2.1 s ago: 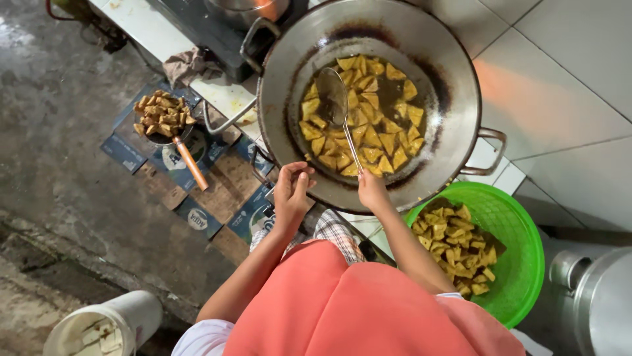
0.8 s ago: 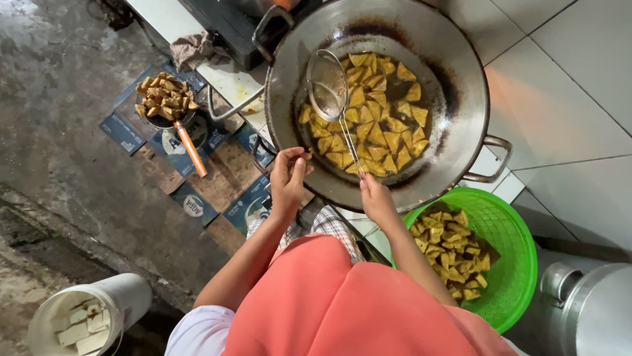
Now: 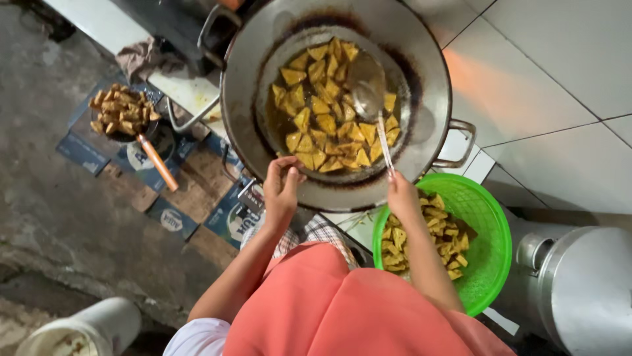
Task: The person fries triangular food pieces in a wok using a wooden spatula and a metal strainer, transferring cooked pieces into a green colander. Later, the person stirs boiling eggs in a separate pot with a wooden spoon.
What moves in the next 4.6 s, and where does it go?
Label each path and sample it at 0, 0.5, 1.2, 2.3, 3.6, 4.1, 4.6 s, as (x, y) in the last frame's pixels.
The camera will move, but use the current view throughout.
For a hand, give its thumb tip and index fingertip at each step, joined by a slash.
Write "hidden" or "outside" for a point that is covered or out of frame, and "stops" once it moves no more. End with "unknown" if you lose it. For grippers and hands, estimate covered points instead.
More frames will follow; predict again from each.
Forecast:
metal mesh strainer with wire handle: (367, 94) (385, 89) (340, 92) (392, 123) (334, 101) (330, 109) (307, 94)
left hand: (293, 169)/(295, 161) (320, 161)/(325, 155) (325, 169)/(329, 163) (342, 190)/(346, 187) (304, 179)/(307, 174) (214, 153)/(218, 146) (179, 188)/(182, 181)
right hand: (390, 177)/(389, 170) (386, 170)/(388, 166) (367, 174)/(367, 168) (374, 221)/(378, 213) (364, 186)/(363, 181) (342, 155)/(344, 156) (341, 160)/(346, 162)

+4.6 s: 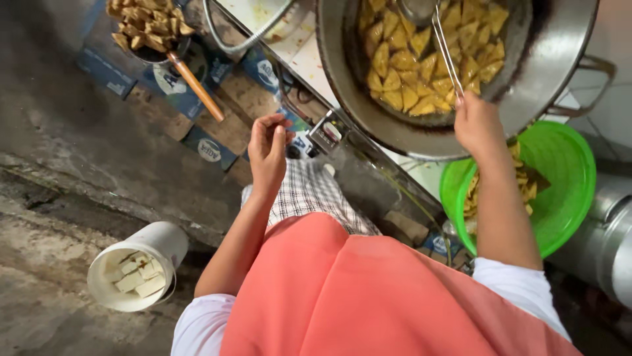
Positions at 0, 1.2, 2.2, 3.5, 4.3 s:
metal mesh strainer with wire handle: (427, 12) outside outside outside outside
left hand: (279, 129)/(281, 121) outside outside outside outside
right hand: (457, 102)/(459, 104) (422, 49)/(432, 30) (403, 75)/(411, 54) (395, 82)/(402, 64) (403, 73)/(408, 56)

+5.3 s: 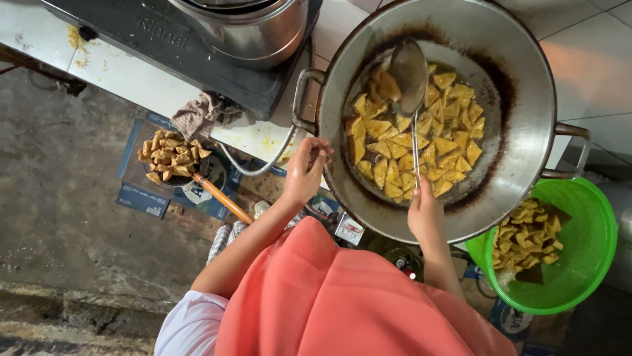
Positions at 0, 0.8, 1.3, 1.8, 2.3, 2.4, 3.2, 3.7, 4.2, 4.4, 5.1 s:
metal mesh strainer with wire handle: (410, 84) (463, 82) (432, 105) (415, 86) (406, 96) (414, 94) (417, 94) (448, 94) (447, 91) (428, 89) (428, 91)
left hand: (322, 150)/(325, 146) (329, 148)/(331, 144) (333, 152)/(335, 146) (339, 150)/(340, 147) (341, 149)/(344, 144) (342, 149)/(344, 145) (348, 152)/(351, 147) (345, 152)/(346, 150) (347, 154)/(351, 151) (349, 154)/(353, 151) (352, 147)/(356, 143)
right hand: (416, 190)/(418, 171) (443, 185)/(449, 169) (424, 195)/(426, 179) (421, 196)/(424, 178) (422, 193)/(424, 177) (428, 192)/(429, 176) (424, 202)/(425, 185) (436, 196)/(443, 179) (432, 179)/(436, 164) (430, 185)/(432, 170) (427, 189)/(430, 173)

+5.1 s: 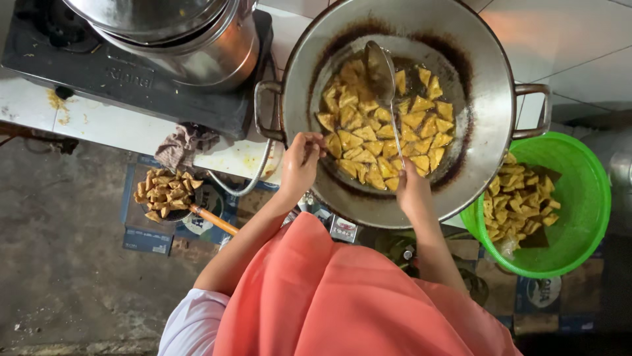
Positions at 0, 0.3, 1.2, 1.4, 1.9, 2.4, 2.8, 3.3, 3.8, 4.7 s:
metal mesh strainer with wire handle: (381, 80) (360, 83) (379, 85) (361, 109) (446, 102) (406, 108) (376, 85) (374, 88) (461, 81) (383, 79)
left hand: (316, 146)/(318, 141) (312, 131)/(314, 127) (311, 113)/(311, 109) (311, 115)/(311, 111) (314, 122)/(315, 118) stops
right hand: (401, 173)/(401, 157) (393, 177)/(393, 161) (409, 182)/(409, 166) (407, 191)/(406, 177) (447, 194)/(450, 179) (418, 189)/(416, 176) (406, 184)/(404, 168) (402, 178)/(402, 163) (449, 169)/(452, 155) (411, 168)/(409, 153)

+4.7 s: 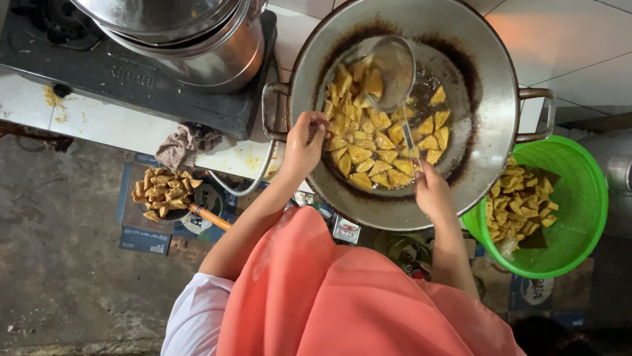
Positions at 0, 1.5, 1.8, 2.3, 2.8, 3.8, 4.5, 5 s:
metal mesh strainer with wire handle: (392, 82) (421, 124) (407, 107) (388, 85) (394, 89) (423, 76) (455, 86) (465, 86)
left hand: (322, 125)/(323, 121) (334, 129)/(337, 124) (333, 128)/(336, 124) (332, 127)/(334, 123) (331, 126)/(334, 120) (327, 126)/(330, 122) (330, 127)/(331, 123) (338, 127)/(340, 123)
right hand: (419, 171)/(416, 156) (433, 195)/(426, 185) (428, 190)/(423, 178) (428, 185)/(424, 168) (425, 175)/(425, 161) (436, 168)/(435, 154) (452, 169)/(451, 155) (462, 180)/(464, 166)

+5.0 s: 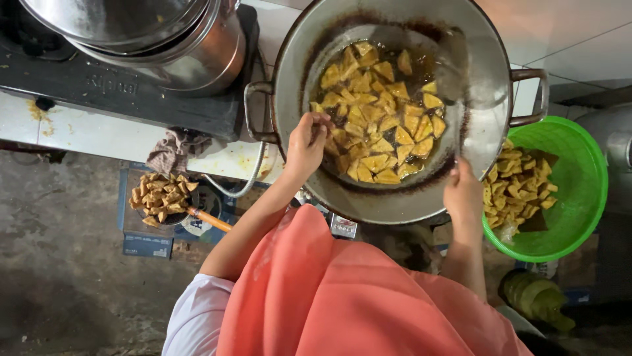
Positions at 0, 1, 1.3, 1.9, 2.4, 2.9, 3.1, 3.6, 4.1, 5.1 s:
metal mesh strainer with wire handle: (452, 74) (391, 114) (369, 112) (352, 93) (363, 79) (338, 84) (333, 97) (321, 103) (328, 95) outside
left hand: (323, 126)/(325, 121) (301, 132)/(304, 126) (286, 136)/(288, 130) (290, 135)/(292, 130) (292, 141)/(292, 136) (269, 158)/(269, 152) (252, 175)/(252, 171) (196, 231)/(196, 224) (194, 245)/(193, 238) (120, 331)/(128, 319)
right hand: (455, 171)/(456, 156) (410, 197)/(406, 187) (406, 204)/(406, 190) (406, 174)/(403, 159) (408, 161)/(406, 146) (395, 166)/(392, 150) (389, 176)/(385, 161) (373, 198)/(369, 181) (360, 213)/(357, 199) (139, 334)/(140, 336)

